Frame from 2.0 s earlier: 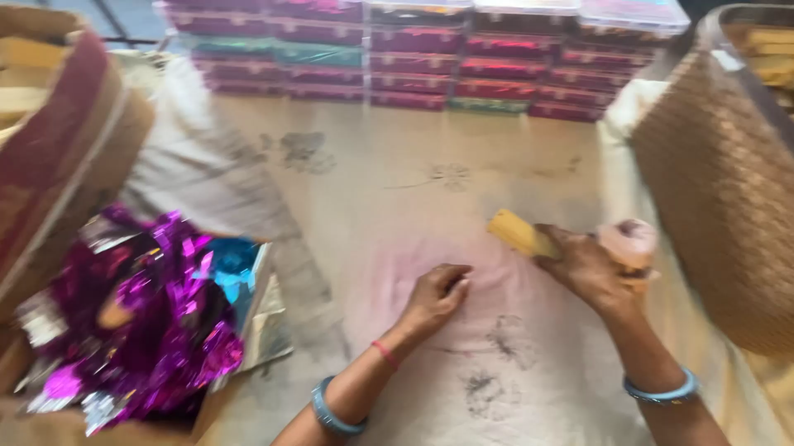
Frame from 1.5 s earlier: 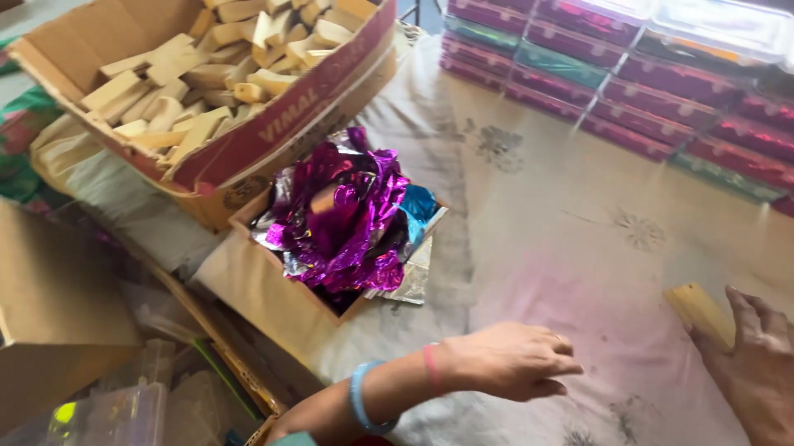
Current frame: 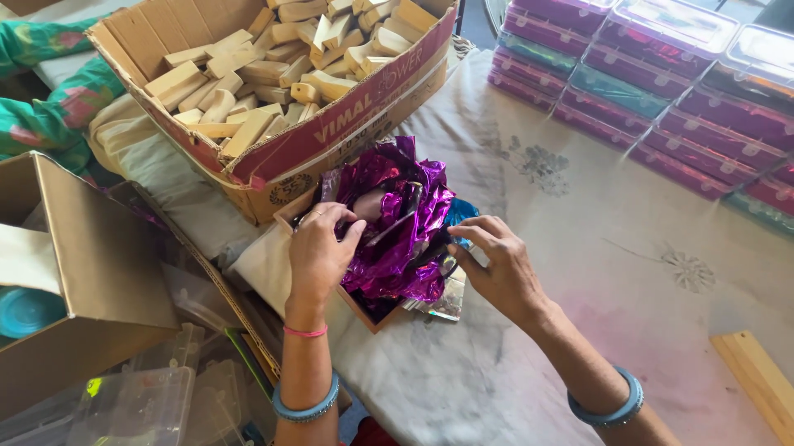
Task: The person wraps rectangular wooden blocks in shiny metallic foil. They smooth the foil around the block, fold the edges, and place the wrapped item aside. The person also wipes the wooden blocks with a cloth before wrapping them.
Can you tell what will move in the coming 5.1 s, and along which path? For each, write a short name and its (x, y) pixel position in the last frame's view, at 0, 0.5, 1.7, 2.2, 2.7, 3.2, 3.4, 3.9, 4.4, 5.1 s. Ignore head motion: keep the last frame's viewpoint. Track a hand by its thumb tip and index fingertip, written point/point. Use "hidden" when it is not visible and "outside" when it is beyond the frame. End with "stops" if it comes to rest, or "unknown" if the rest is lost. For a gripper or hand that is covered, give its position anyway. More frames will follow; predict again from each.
magenta and silver foil sheet: hidden (403, 221) (465, 214) (590, 293) (637, 311) (641, 307) (679, 306) (680, 313) (638, 316) (631, 329)
left hand: (364, 221)/(350, 217) (364, 217)/(366, 210) (388, 238)/(395, 231) (398, 238)/(395, 223) (399, 223)/(387, 198) (581, 284)/(573, 245) (623, 315)/(607, 276) (595, 282)/(556, 237) (617, 338)/(638, 315) (639, 399)/(667, 350)
right hand: (451, 248)/(451, 228) (402, 246)/(394, 234) (506, 225)/(502, 212) (673, 308)/(667, 299) (698, 340)/(694, 335) (707, 339)/(702, 328) (732, 347)/(727, 342) (634, 368)/(630, 354) (623, 408)/(605, 386) (694, 361)/(706, 340)

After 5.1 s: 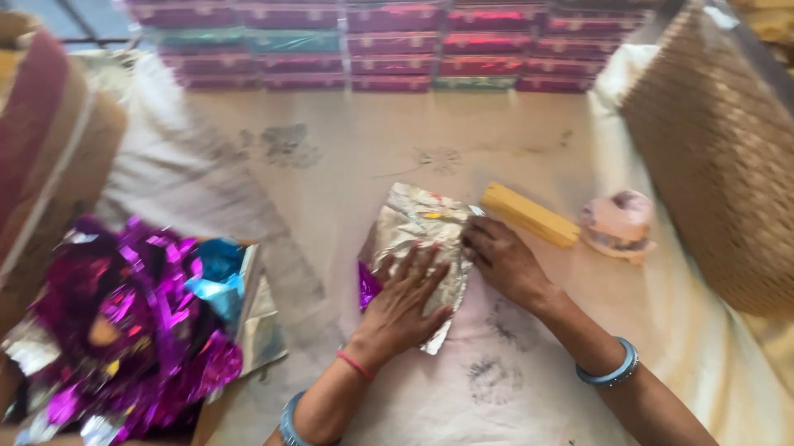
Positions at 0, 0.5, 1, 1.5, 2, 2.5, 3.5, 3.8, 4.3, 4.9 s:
magenta and silver foil sheet: (419, 258) (428, 256) (417, 259) (411, 255) (423, 240) (425, 270) (416, 260) (413, 261) (412, 264) (419, 266)
pale pink wiping cloth: (617, 224) (616, 238) (448, 273) (406, 244) (393, 271) (377, 304) (420, 241) (396, 205) (400, 259) (405, 341)
left hand: (451, 311)/(448, 257) (458, 314)/(450, 264) (459, 316)/(443, 265) (451, 342)/(443, 299) (422, 246)/(413, 229) (416, 220)/(422, 232) (405, 233)/(392, 199) (384, 223)/(375, 187) (406, 212)/(419, 201) (420, 256)/(420, 228)
right hand: (470, 249)/(468, 227) (595, 246)/(603, 223) (438, 288)/(432, 262) (404, 260)/(393, 236) (385, 271)/(372, 236) (372, 323)/(350, 299) (420, 258)/(408, 226) (386, 235)/(378, 198) (374, 288)/(369, 276) (407, 361)/(387, 344)

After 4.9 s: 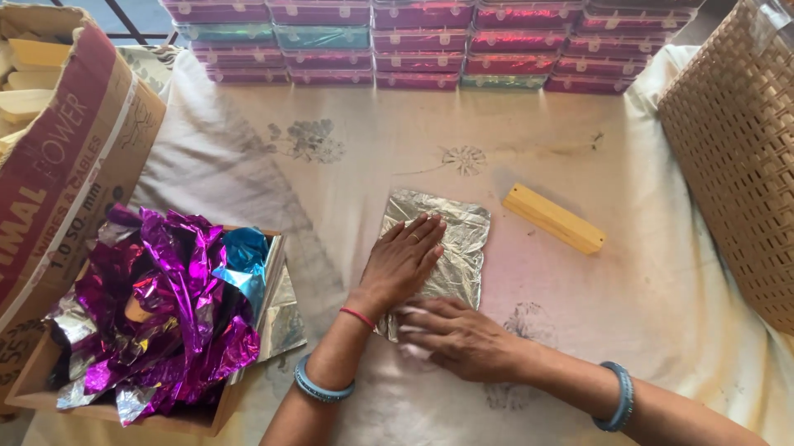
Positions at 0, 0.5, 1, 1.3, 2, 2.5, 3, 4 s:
magenta and silver foil sheet: (437, 263) (427, 254) (429, 257) (429, 262) (432, 263) (431, 260) (429, 261) (421, 266)
grooved rectangular wooden block: (555, 216) (555, 216) (555, 216) (555, 216) (555, 216) (550, 212) (548, 214) (412, 211)
grooved rectangular wooden block: (551, 224) (551, 224) (551, 224) (551, 224) (551, 224) (546, 221) (543, 222) (398, 223)
pale pink wiping cloth: (419, 337) (448, 212) (500, 243) (534, 262) (621, 313) (668, 311) stops
left hand: (439, 253)/(441, 225) (446, 259)/(434, 210) (401, 225)/(387, 181) (402, 221)/(401, 191) (462, 275)/(442, 222) (463, 273)/(441, 221) (465, 279)/(441, 227) (469, 312)/(446, 241)
right hand: (420, 357)/(401, 338) (439, 236)/(436, 208) (392, 254)/(380, 220) (397, 303)/(382, 269) (603, 335)/(592, 309) (555, 229)/(565, 199) (553, 235)/(558, 198) (434, 228)/(428, 195)

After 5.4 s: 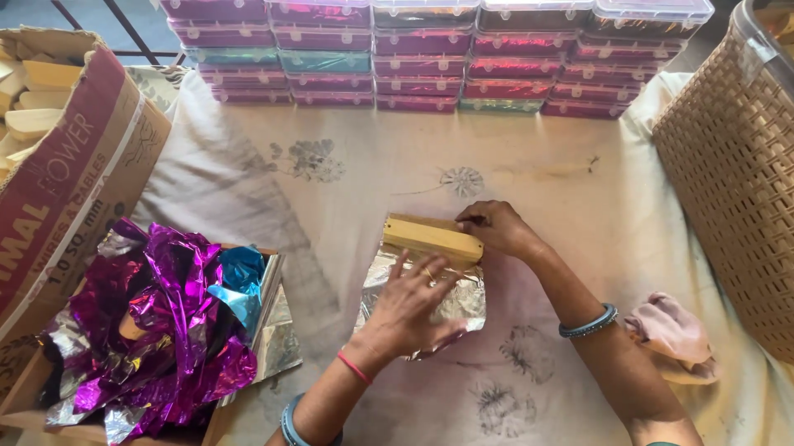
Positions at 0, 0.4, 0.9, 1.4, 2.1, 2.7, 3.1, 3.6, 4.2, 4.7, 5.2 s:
magenta and silver foil sheet: (428, 291) (451, 278) (467, 276) (464, 276) (465, 273) (464, 267) stops
grooved rectangular wooden block: (433, 235) (433, 235) (475, 221) (474, 219) (474, 219) (469, 212) (471, 210) (471, 214) stops
grooved rectangular wooden block: (431, 248) (431, 248) (431, 248) (464, 255) (466, 253) (455, 226) (461, 224) (464, 227) (469, 226) stops
left hand: (465, 323)/(455, 270) (489, 357)/(490, 298) (507, 355)/(513, 307) stops
right hand: (462, 227)/(458, 219) (487, 212)/(487, 207) (486, 236)/(492, 224) (478, 278)/(482, 253) (490, 272)/(482, 241) (477, 226)/(477, 200) (476, 228)/(474, 199) (475, 231)/(472, 200) (476, 234)/(471, 199) (493, 198)/(491, 177) (495, 208)/(490, 201)

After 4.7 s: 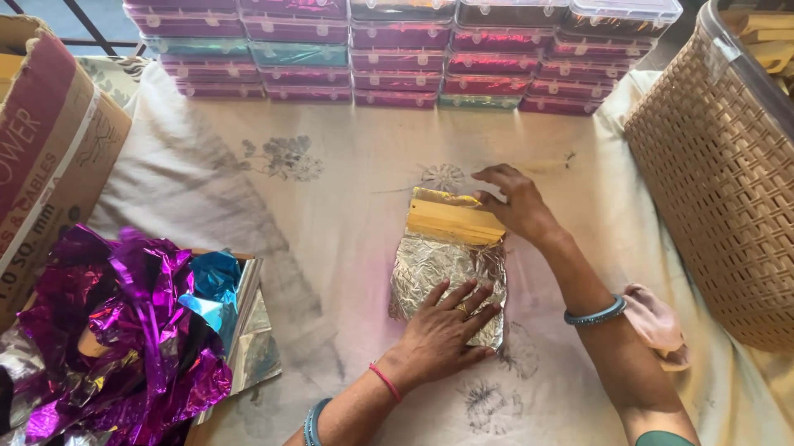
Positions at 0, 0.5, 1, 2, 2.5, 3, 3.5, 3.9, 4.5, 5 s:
magenta and silver foil sheet: (449, 266) (450, 266) (453, 270) (444, 259) (436, 259) (451, 247) (447, 255) stops
left hand: (492, 352)/(495, 304) (492, 353)/(495, 305) (492, 336)/(494, 294) (472, 273)/(464, 231) (466, 266)/(464, 246) (434, 220)/(446, 193) (426, 224)/(442, 205) (433, 226)/(443, 201) stops
right hand: (474, 196)/(471, 175) (475, 206)/(470, 198) (476, 208)/(474, 203) (474, 211)/(473, 206) (474, 229)/(471, 212) (475, 230)/(470, 212) (484, 196)/(481, 186) (477, 212)/(477, 213) (475, 218)/(470, 212) (475, 222)/(472, 211)

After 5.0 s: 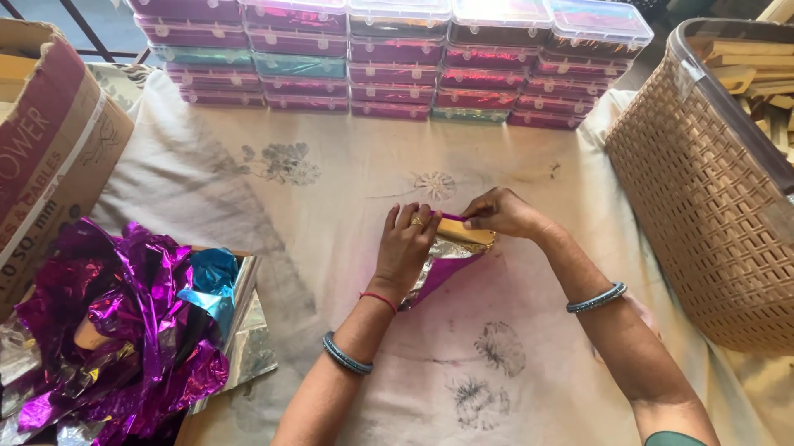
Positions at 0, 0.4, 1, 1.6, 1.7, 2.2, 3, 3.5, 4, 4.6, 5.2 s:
magenta and silver foil sheet: (444, 260) (445, 262) (440, 276) (432, 270) (436, 270) (449, 266) (450, 273) (447, 278) (441, 278) (446, 286) (441, 285)
grooved rectangular wooden block: (457, 229) (455, 229) (440, 230) (434, 237) (434, 238) (446, 242) (445, 243) (437, 245) (437, 250) (439, 253) (437, 257)
grooved rectangular wooden block: (454, 238) (452, 236) (440, 245) (432, 252) (432, 252) (444, 251) (444, 252) (437, 255) (437, 260) (439, 263) (437, 268)
left hand: (425, 233)/(437, 210) (427, 236)/(437, 214) (462, 352)/(459, 316) (457, 330)/(447, 317) (435, 286)/(435, 277) (427, 249)/(436, 228) (429, 251)/(436, 243) (463, 333)/(459, 305) (457, 332)/(445, 324) (468, 362)/(464, 326) (473, 377)/(473, 334)
right hand: (467, 228)/(464, 218) (466, 231)/(462, 218) (460, 248)/(461, 235) (461, 256)/(463, 249) (460, 256)/(462, 249) (466, 264)/(463, 251) (463, 262)/(454, 230) (461, 266)/(452, 236) (461, 272)/(450, 237) (463, 258)/(460, 243) (459, 267)/(454, 241)

